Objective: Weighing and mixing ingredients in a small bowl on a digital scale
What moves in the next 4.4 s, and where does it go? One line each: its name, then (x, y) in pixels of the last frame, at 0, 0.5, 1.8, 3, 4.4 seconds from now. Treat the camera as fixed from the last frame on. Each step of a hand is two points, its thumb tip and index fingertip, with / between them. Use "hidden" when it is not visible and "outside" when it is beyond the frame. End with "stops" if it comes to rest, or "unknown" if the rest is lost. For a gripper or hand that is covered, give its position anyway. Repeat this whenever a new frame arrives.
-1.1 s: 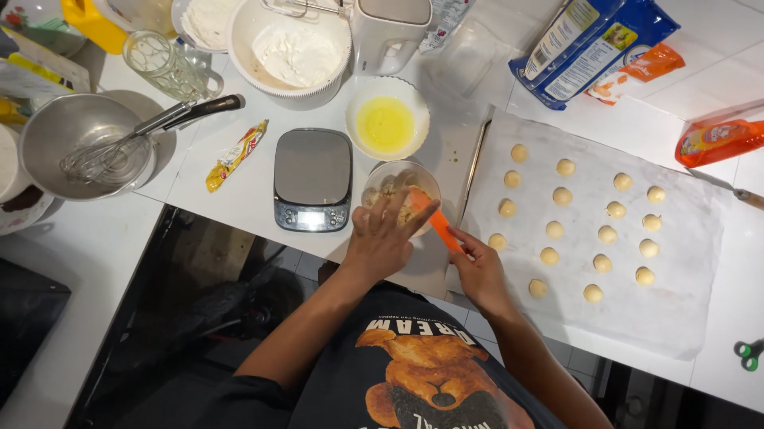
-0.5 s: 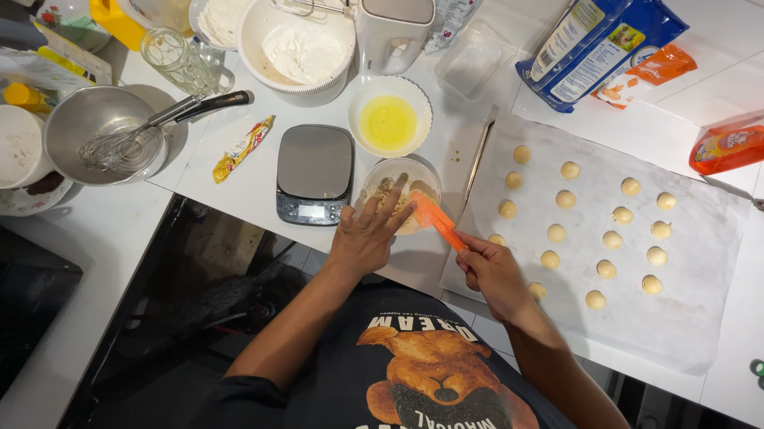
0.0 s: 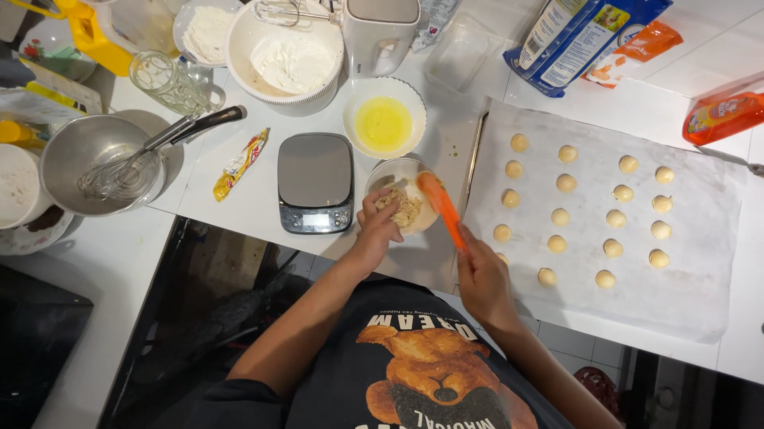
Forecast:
orange spatula: (445, 209) (405, 212) (421, 233) (409, 211) (434, 226)
left hand: (400, 235)/(400, 196) (355, 211)/(393, 197) (373, 226)/(407, 200) (372, 226)/(389, 189) (378, 245)/(396, 195)
right hand: (462, 255)/(457, 225) (421, 267)/(415, 227) (440, 275)/(432, 242) (416, 261)/(417, 228) (446, 262)/(441, 237)

